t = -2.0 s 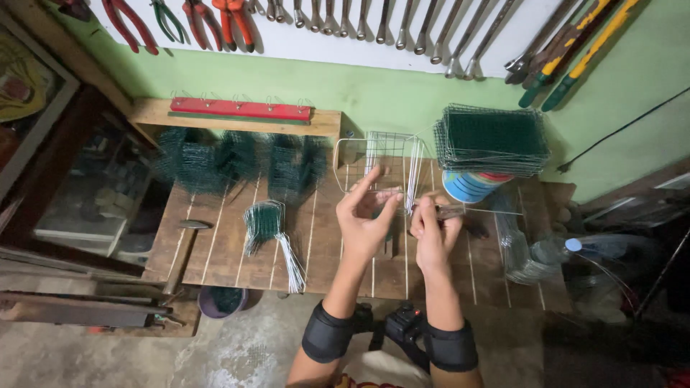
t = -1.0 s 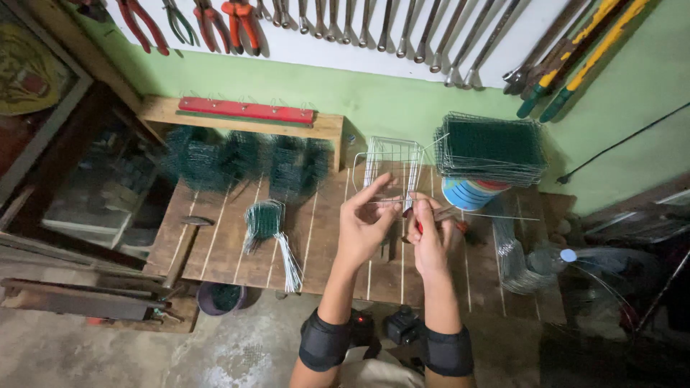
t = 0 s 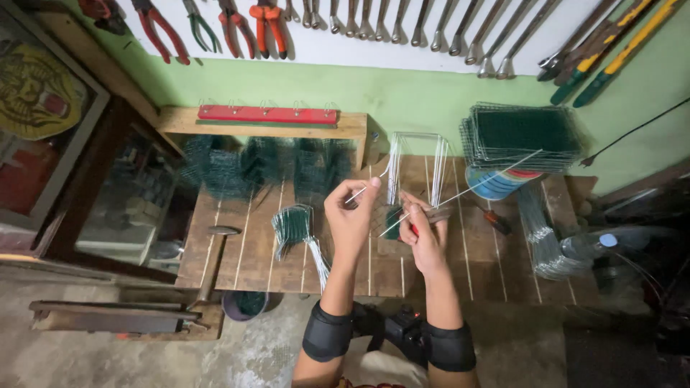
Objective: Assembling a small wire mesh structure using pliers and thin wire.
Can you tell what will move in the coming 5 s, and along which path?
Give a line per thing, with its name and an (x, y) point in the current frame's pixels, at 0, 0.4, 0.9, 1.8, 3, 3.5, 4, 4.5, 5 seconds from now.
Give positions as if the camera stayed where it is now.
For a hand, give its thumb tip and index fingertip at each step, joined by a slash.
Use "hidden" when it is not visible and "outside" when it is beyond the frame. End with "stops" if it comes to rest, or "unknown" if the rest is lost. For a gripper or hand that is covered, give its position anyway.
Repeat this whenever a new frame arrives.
bent wire frame with mesh panel: (397, 196) (400, 191) (410, 186) (436, 175) (427, 178) (432, 175) (430, 176) (438, 181) (442, 183)
red-handled pliers: (427, 220) (436, 213) (453, 200) (472, 206) (477, 203) (449, 213) (438, 212) (440, 217) (449, 199)
left hand: (375, 182)/(373, 190) (386, 171)/(386, 177) (393, 169)/(390, 164) (435, 203)/(429, 169) (409, 206)/(416, 189) (419, 201)/(420, 178) (425, 208)/(425, 188) (421, 210)/(426, 191) (431, 218)/(434, 192)
right hand: (414, 206)/(402, 195) (421, 204)/(408, 190) (431, 192)/(430, 198) (464, 189)/(469, 193) (464, 193)/(466, 196) (447, 216)/(436, 216) (436, 211)/(418, 211) (434, 212)/(424, 213) (432, 216)/(444, 197)

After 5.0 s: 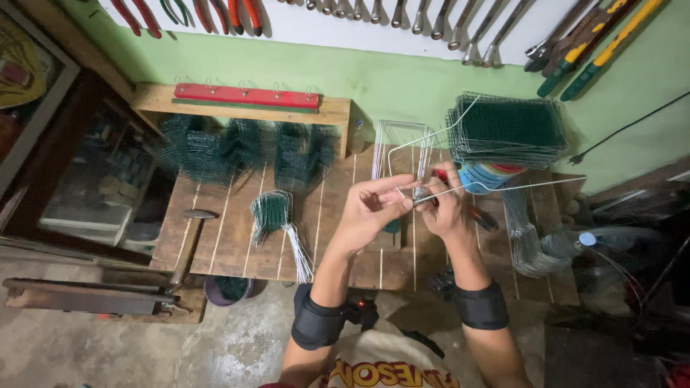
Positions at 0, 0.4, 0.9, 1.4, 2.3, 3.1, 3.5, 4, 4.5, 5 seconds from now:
bent wire frame with mesh panel: (423, 168) (419, 167) (422, 172) (423, 170) (412, 159) (401, 158) (394, 149) (394, 152) (409, 170) (397, 157)
red-handled pliers: (429, 185) (427, 185) (423, 191) (419, 196) (449, 193) (445, 195) (425, 191) (411, 188) (414, 185) (418, 183)
left hand: (408, 205)/(413, 178) (412, 204)/(414, 179) (410, 197)/(411, 179) (404, 191)/(406, 177) (407, 187)/(404, 161) (399, 180)/(394, 162) (395, 179)/(390, 156) (393, 182)/(388, 162) (383, 194)/(396, 178) (396, 187)/(393, 163)
right hand: (410, 202)/(425, 183) (418, 202)/(419, 184) (416, 194)/(415, 190) (414, 193)/(412, 195) (452, 172)/(443, 180) (438, 182)/(431, 186) (416, 189)/(413, 191) (406, 185)/(395, 178) (404, 189)/(401, 203) (402, 188)/(411, 176)

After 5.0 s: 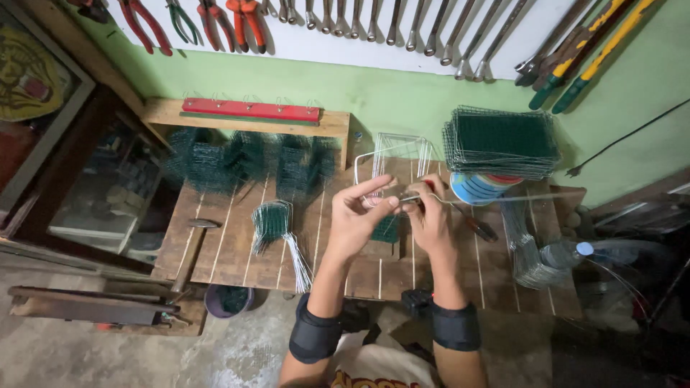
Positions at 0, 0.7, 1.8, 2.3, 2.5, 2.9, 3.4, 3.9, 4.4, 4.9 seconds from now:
bent wire frame with mesh panel: (395, 172) (395, 177) (386, 173) (386, 177) (387, 176) (369, 165) (414, 186) (390, 171) (399, 171) (401, 173)
red-handled pliers: (415, 197) (422, 190) (418, 193) (416, 197) (413, 204) (415, 209) (422, 190) (429, 190) (434, 194) (431, 198)
left hand: (393, 202)/(391, 178) (400, 209)/(394, 185) (386, 203)/(383, 179) (390, 206)/(388, 182) (392, 207)/(387, 183) (378, 192)/(368, 171) (370, 191)/(358, 174) (384, 192)/(377, 170) (387, 205)/(384, 175) (387, 203)/(378, 179)
right hand: (400, 202)/(409, 191) (404, 208)/(415, 189) (400, 204)/(407, 186) (397, 209)/(410, 197) (398, 207)/(408, 202) (391, 204)/(407, 190) (401, 188)/(404, 191) (410, 189)/(406, 185) (421, 184)/(418, 198) (417, 187)/(413, 201)

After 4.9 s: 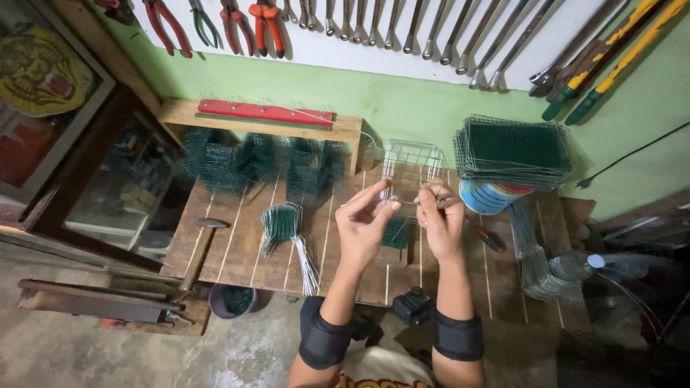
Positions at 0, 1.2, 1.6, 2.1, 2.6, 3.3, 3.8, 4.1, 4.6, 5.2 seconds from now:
bent wire frame with mesh panel: (410, 177) (399, 166) (398, 168) (393, 184) (403, 171) (404, 183) stops
red-handled pliers: (440, 202) (414, 204) (400, 208) (397, 208) (410, 206) (411, 208) (417, 200) (414, 212) (414, 215) (419, 200)
left hand: (395, 206)/(387, 181) (384, 198)/(376, 171) (385, 200)/(378, 175) (381, 206)/(387, 193) (389, 207)/(380, 178) (390, 216)/(385, 185) (394, 219)/(388, 185) (396, 215)/(387, 187) (393, 209)/(387, 181) (390, 211)/(391, 183)
right hand: (426, 191)/(422, 204) (407, 203)/(409, 194) (401, 204)/(393, 213) (400, 202)/(392, 219) (398, 205)/(400, 200) (396, 214)/(404, 201) (398, 219)/(411, 203) (404, 217)/(406, 210) (403, 213)/(406, 214) (401, 219)/(412, 200)

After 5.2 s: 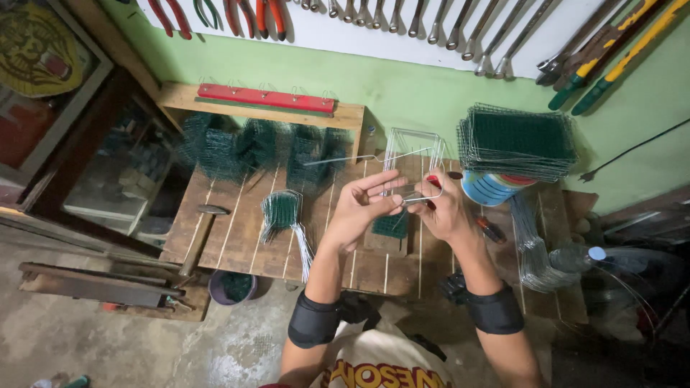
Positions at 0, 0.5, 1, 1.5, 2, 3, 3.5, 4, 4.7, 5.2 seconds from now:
red-handled pliers: (425, 190) (425, 197) (433, 206) (455, 189) (456, 194) (450, 193) (443, 197) (429, 201) (433, 199) (425, 206)
left hand: (395, 200)/(396, 172) (400, 205)/(399, 171) (395, 199)/(391, 166) (390, 197)/(390, 157) (391, 196)/(389, 175) (390, 192)/(362, 152) (386, 190)/(376, 170) (378, 189)/(372, 177) (393, 204)/(388, 178) (389, 196)/(381, 178)
right hand: (406, 209)/(416, 190) (409, 208)/(422, 200) (412, 200)/(424, 193) (438, 176)/(437, 186) (438, 183)/(438, 203) (433, 179)/(428, 193) (424, 183)/(419, 192) (415, 187)/(418, 212) (416, 187)/(410, 192) (410, 192)/(410, 212)

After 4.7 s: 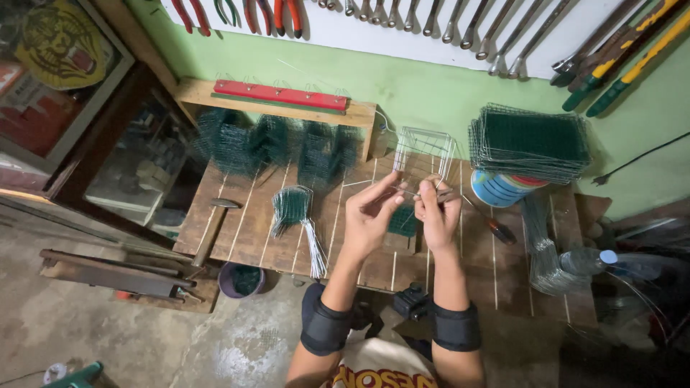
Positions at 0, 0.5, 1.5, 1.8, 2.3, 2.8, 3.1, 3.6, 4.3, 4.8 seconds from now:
bent wire frame with mesh panel: (422, 167) (420, 171) (426, 164) (425, 160) (426, 163) (422, 165) (420, 165) (420, 162) (420, 183) (405, 180)
red-handled pliers: (442, 195) (434, 202) (442, 198) (443, 196) (441, 196) (435, 197) (434, 198) (433, 196) (459, 177) (452, 192)
left hand: (401, 199)/(397, 173) (398, 192)/(389, 174) (411, 191)/(399, 170) (402, 186)/(400, 167) (402, 189)/(397, 170) (402, 193)/(394, 170) (402, 194)/(393, 171) (398, 186)/(391, 165) (391, 192)/(396, 163) (376, 174)/(373, 170)
right hand: (425, 183)/(419, 188) (418, 187)/(418, 208) (428, 183)/(436, 203) (427, 183)/(427, 202) (425, 183)/(434, 205) (419, 183)/(428, 203) (417, 184)/(424, 203) (415, 185)/(424, 203) (448, 172)/(453, 151) (425, 188)/(421, 190)

